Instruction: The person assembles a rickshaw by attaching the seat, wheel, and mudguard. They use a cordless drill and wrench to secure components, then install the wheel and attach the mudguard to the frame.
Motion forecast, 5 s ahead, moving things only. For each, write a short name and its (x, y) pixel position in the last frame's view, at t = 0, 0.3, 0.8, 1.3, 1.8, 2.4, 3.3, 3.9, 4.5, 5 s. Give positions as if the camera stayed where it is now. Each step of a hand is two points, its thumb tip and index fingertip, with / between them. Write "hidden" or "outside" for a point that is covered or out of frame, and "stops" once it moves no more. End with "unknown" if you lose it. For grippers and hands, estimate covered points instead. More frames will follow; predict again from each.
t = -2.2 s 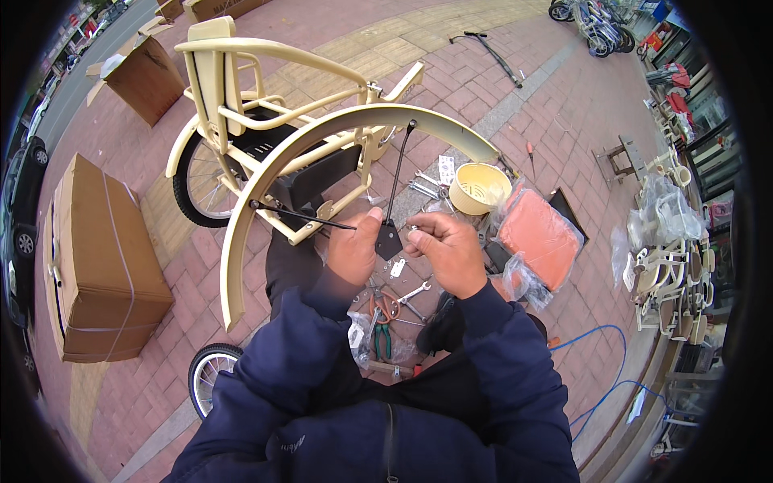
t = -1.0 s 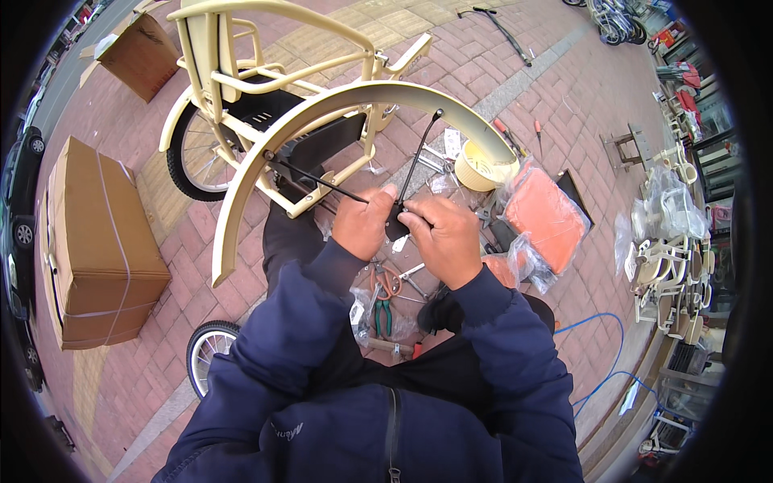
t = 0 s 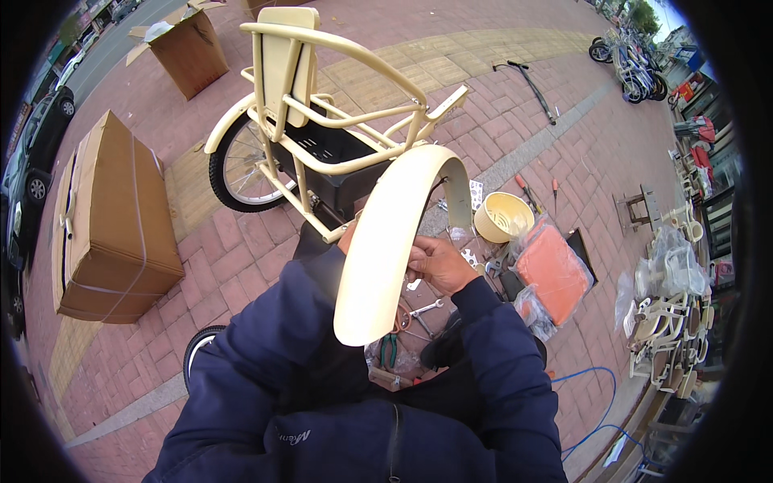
cream curved mudguard with black stays: (396, 208) (400, 144) (387, 207) (359, 164) (362, 190) (363, 181) (366, 181) (362, 171) (362, 162) (359, 165)
left hand: (417, 248)/(405, 237) (337, 177)/(328, 158) (337, 150)/(333, 134) (333, 144)/(333, 133) (333, 143)/(335, 136) (273, 151)/(285, 151) (319, 206)/(333, 198) (325, 198)/(340, 204) (326, 197)/(340, 198) (342, 206)/(344, 206)
right hand: (408, 256)/(397, 251) (417, 243)/(412, 237) (388, 214)/(384, 206) (372, 208)/(369, 199) (373, 202)/(372, 191) (372, 202)/(372, 204) (374, 201)/(371, 202) (370, 200)/(368, 200) stops

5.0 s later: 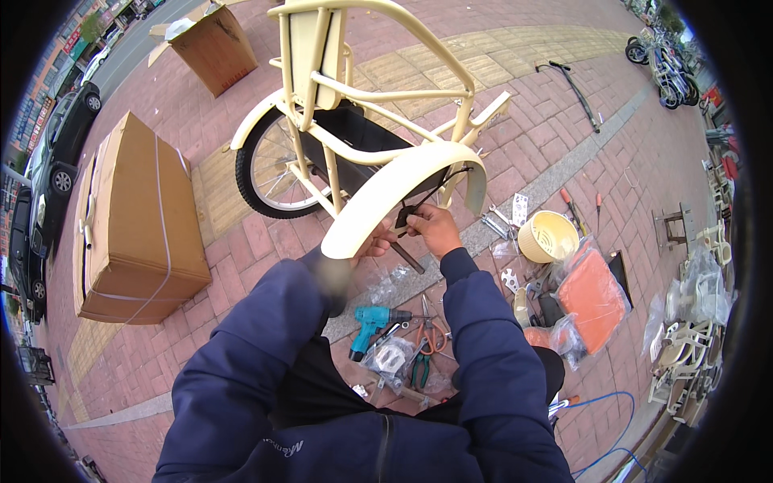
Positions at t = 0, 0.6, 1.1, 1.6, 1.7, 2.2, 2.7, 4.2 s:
cream curved mudguard with black stays: (401, 178) (399, 166) (398, 162) (399, 158) (399, 158) (400, 169) (467, 169) (450, 223)
left hand: (381, 224)/(384, 224) (376, 219)/(379, 217) (386, 225)/(383, 219) (378, 218)/(373, 220) (381, 216)/(375, 220) (385, 223)/(380, 226) (401, 220)/(396, 222) (401, 219)/(393, 228)

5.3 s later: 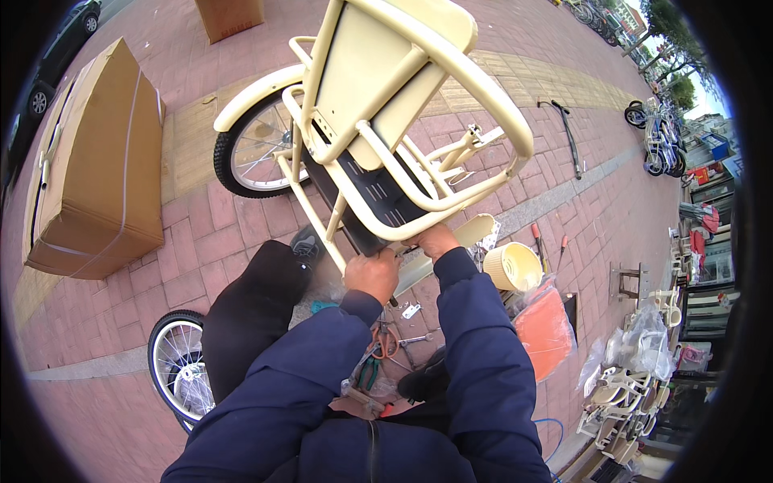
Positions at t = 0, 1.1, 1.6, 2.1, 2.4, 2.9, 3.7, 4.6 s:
cream curved mudguard with black stays: (449, 248) (446, 242) (410, 251) (388, 218) (385, 207) (387, 211) (391, 216) (409, 194)
left hand: (397, 263)/(387, 263) (400, 253)/(395, 237) (395, 255)/(392, 237) (398, 237)/(386, 219) (398, 234)/(380, 219) (397, 240)/(383, 220) (398, 240)/(386, 221) (393, 234)/(386, 219)
right hand: (403, 239)/(404, 228) (450, 225)/(447, 210) (420, 243)/(421, 239) (415, 220)/(410, 213) (398, 221)/(393, 215) (388, 225)/(386, 223) (396, 218)/(389, 217) (403, 216)/(395, 218)

